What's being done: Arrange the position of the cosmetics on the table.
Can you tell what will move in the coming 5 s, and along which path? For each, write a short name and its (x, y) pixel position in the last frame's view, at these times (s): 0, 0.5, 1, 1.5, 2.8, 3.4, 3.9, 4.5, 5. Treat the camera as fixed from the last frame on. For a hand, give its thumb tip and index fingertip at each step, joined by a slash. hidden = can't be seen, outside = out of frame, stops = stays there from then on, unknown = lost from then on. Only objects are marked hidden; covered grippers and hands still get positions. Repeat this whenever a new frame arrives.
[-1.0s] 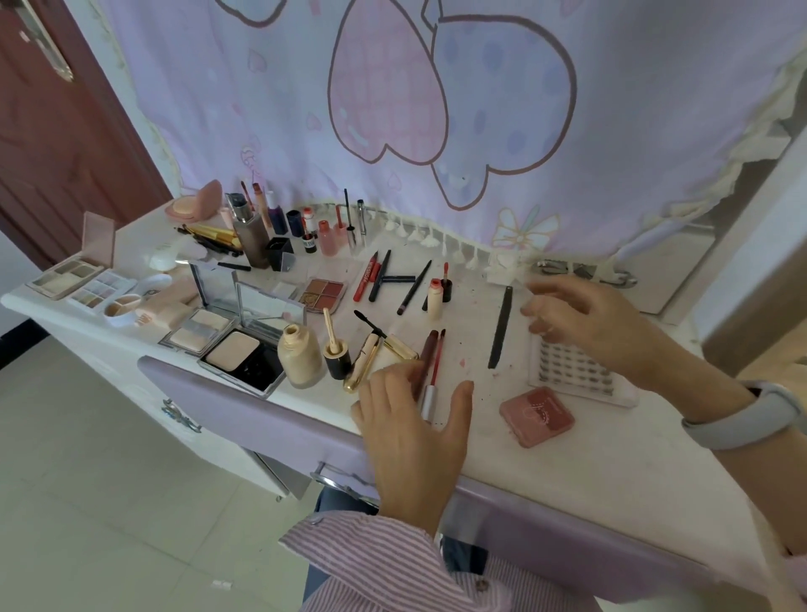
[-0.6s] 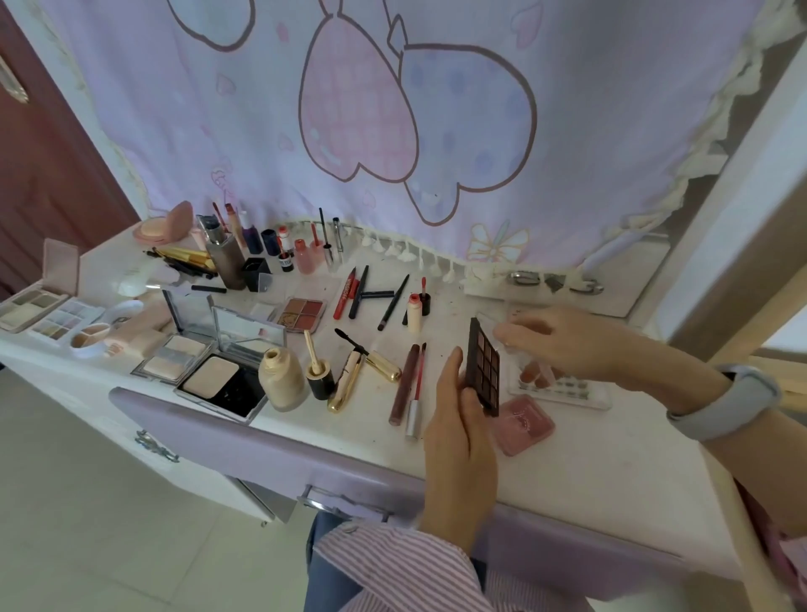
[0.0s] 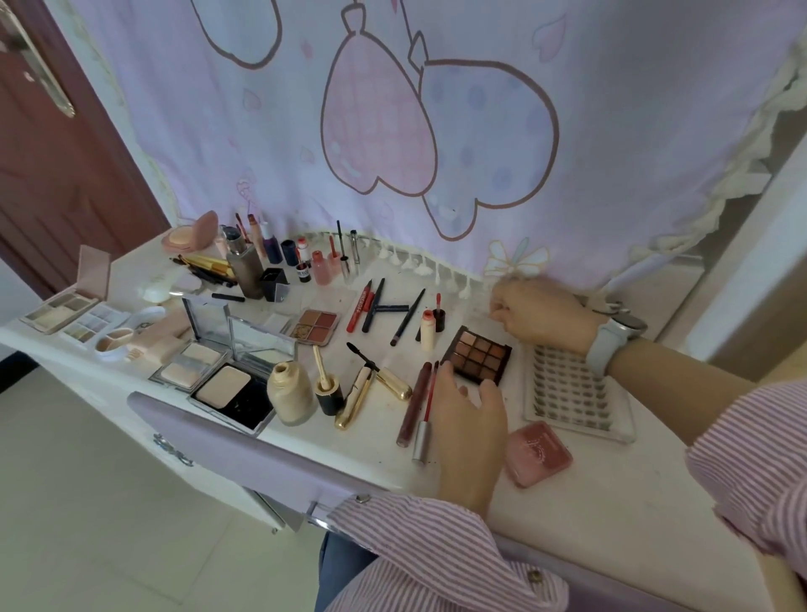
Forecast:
pink blush compact: (536, 454) (536, 454) (536, 454) (512, 457) (486, 436) (509, 473) (496, 431) (484, 447) (491, 455)
clear false eyelash case: (574, 385) (574, 385) (574, 385) (574, 385) (574, 385) (574, 385) (574, 385) (574, 385) (642, 445)
left hand: (491, 382)/(476, 346) (539, 393)/(497, 361) (521, 404)/(507, 372) (491, 441)/(496, 423) (470, 404)/(493, 425) (486, 443)/(522, 466) (522, 514)/(483, 448) (525, 520)/(491, 454) (602, 532)/(574, 474)
right hand: (507, 310)/(502, 318) (519, 308)/(488, 288) (530, 316)/(498, 291) (527, 482)/(496, 443) (501, 448)/(476, 417) (525, 406)/(499, 406) (494, 374)/(492, 383) (542, 381)/(527, 353) (587, 422)/(622, 403)

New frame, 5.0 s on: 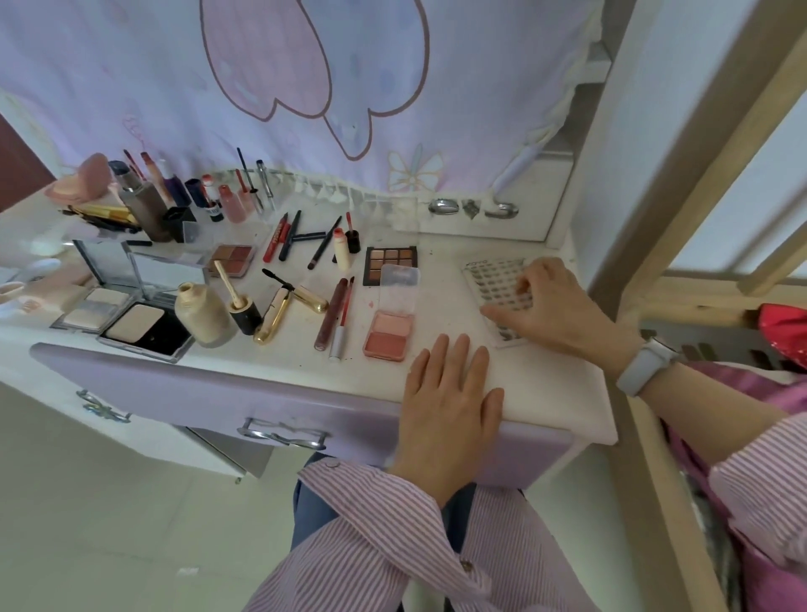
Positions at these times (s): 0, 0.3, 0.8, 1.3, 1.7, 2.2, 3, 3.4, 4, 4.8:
clear false eyelash case: (503, 298) (514, 298) (536, 286) (539, 289) (530, 290) (537, 289) (521, 280) (524, 287) (531, 261) (541, 279)
left hand: (491, 387)/(473, 352) (494, 389)/(478, 356) (480, 282)/(477, 271) (481, 266)/(495, 261) (455, 274)/(452, 261) (461, 248)/(488, 263) (451, 256)/(491, 262) (449, 260)/(483, 260) (546, 276)/(450, 216) (492, 291)/(459, 250)
right hand: (483, 308)/(515, 291) (480, 312)/(500, 252) (498, 308)/(507, 237) (558, 260)/(552, 236) (580, 284)/(556, 261) (557, 320)/(532, 285) (547, 299)/(517, 266) (546, 297)/(511, 264) (548, 289)/(517, 249) (567, 267)/(545, 243)

